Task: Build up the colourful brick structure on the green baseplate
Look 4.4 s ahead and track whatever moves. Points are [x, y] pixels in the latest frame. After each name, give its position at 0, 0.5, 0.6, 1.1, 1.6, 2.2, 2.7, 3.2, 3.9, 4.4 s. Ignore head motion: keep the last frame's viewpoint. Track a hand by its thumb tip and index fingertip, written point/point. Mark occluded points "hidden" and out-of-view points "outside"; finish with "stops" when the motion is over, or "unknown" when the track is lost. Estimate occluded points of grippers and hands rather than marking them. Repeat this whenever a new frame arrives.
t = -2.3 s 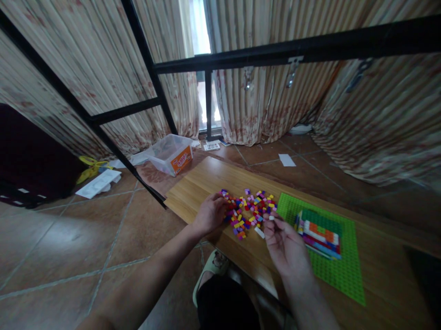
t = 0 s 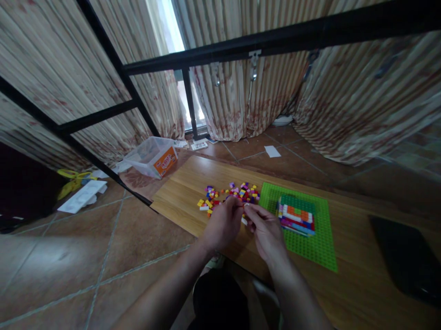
left hand: [243, 210]/[245, 212] [247, 213]/[248, 219] [246, 213]/[247, 219] [230, 204]/[233, 203] [209, 197]/[212, 195] [213, 192]/[213, 196] [237, 214]/[239, 218] [235, 211]/[234, 214] [211, 190]/[208, 194] [221, 195]/[221, 198]

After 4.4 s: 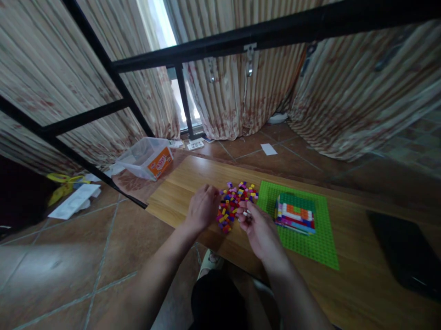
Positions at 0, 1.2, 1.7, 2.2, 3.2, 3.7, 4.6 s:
handful of small white bricks: [247, 214] hidden hidden hidden [288, 230] [297, 237] [294, 254]
left hand: [219, 196]/[219, 199] [208, 197]/[206, 197] [212, 182]/[212, 181] [224, 178]/[223, 178] [278, 214]/[288, 216] [289, 218]/[306, 218] [303, 240]/[310, 241]
right hand: [247, 201]/[243, 205] [238, 204]/[238, 204] [248, 202]/[246, 200] [247, 208]/[245, 204] [324, 223]/[318, 215] [338, 229]/[329, 221] [330, 236]/[326, 234]

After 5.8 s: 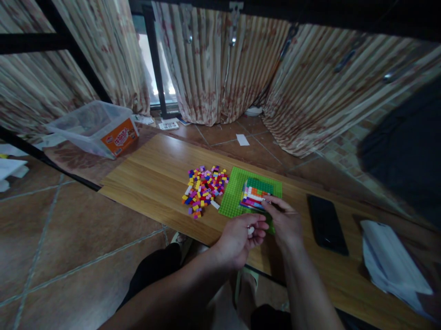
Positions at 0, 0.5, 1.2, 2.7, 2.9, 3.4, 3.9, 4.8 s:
handful of small white bricks: [251, 231] [250, 230] [251, 230] [247, 229] [248, 228] [248, 228] [243, 217] [237, 216]
left hand: [258, 216]/[265, 219] [258, 216]/[264, 219] [260, 217]/[265, 220] [257, 215]/[263, 218] [258, 215]/[263, 218] [258, 216]/[263, 218] [240, 197]/[255, 204] [240, 200]/[250, 204]
right hand: [263, 201]/[264, 197] [279, 198]/[276, 195] [264, 201]/[261, 201] [265, 205]/[263, 203] [265, 203]/[262, 202] [265, 199]/[266, 198] [267, 198]/[269, 198] [271, 207]/[269, 205]

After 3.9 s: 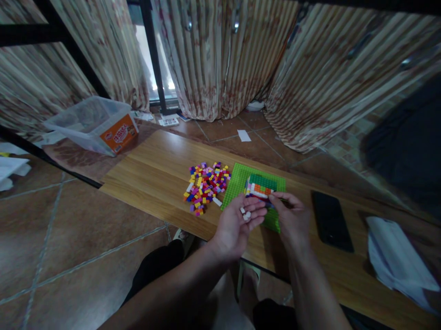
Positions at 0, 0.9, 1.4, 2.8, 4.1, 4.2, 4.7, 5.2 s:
left hand: [243, 194]/[259, 201] [243, 197]/[254, 201] [250, 204]/[256, 204] [248, 196]/[263, 204] [250, 203]/[257, 207] [250, 204]/[257, 207] [238, 191]/[255, 200] [239, 190]/[255, 200]
right hand: [271, 195]/[273, 194] [276, 204]/[272, 202] [269, 198]/[270, 197] [251, 215]/[245, 215] [272, 198]/[274, 195] [271, 198]/[275, 194] [271, 202]/[271, 197] [250, 217]/[244, 217]

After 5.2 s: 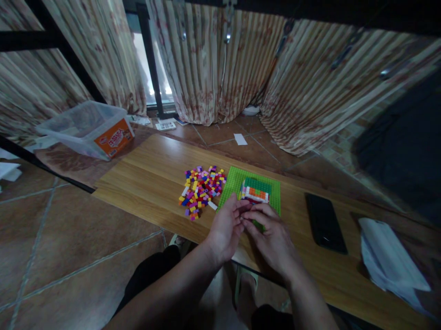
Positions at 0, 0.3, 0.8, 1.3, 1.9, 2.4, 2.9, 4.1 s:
left hand: [233, 194]/[249, 204] [235, 200]/[245, 206] [190, 179]/[192, 177] [172, 177]/[172, 176] [186, 191]/[186, 193] [188, 192]/[188, 193] [186, 192]/[188, 193] [220, 198]/[216, 197]
right hand: [244, 220]/[239, 221] [248, 217]/[244, 218] [221, 205]/[216, 206] [212, 206]/[211, 206] [221, 205]/[218, 205] [219, 207]/[213, 206] [216, 206]/[210, 203] [215, 197]/[214, 198]

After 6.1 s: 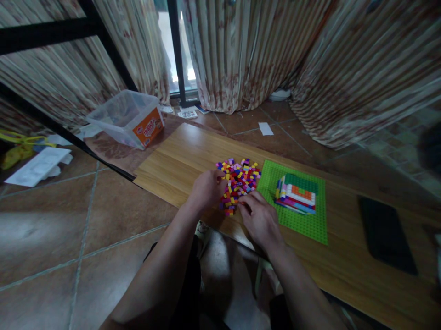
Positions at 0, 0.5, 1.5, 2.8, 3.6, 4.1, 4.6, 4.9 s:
left hand: [225, 181]/[227, 182] [225, 181]/[227, 182] [225, 183]/[226, 190] [236, 187]/[238, 192] [244, 197]/[242, 202] [243, 198]/[243, 204] [232, 194]/[233, 197] [233, 192]/[233, 196]
right hand: [242, 203]/[236, 205] [238, 201]/[234, 194] [238, 196]/[237, 190] [241, 192]/[241, 187] [244, 192]/[241, 194] [248, 188]/[244, 195] [247, 196]/[243, 195] [246, 197]/[239, 194]

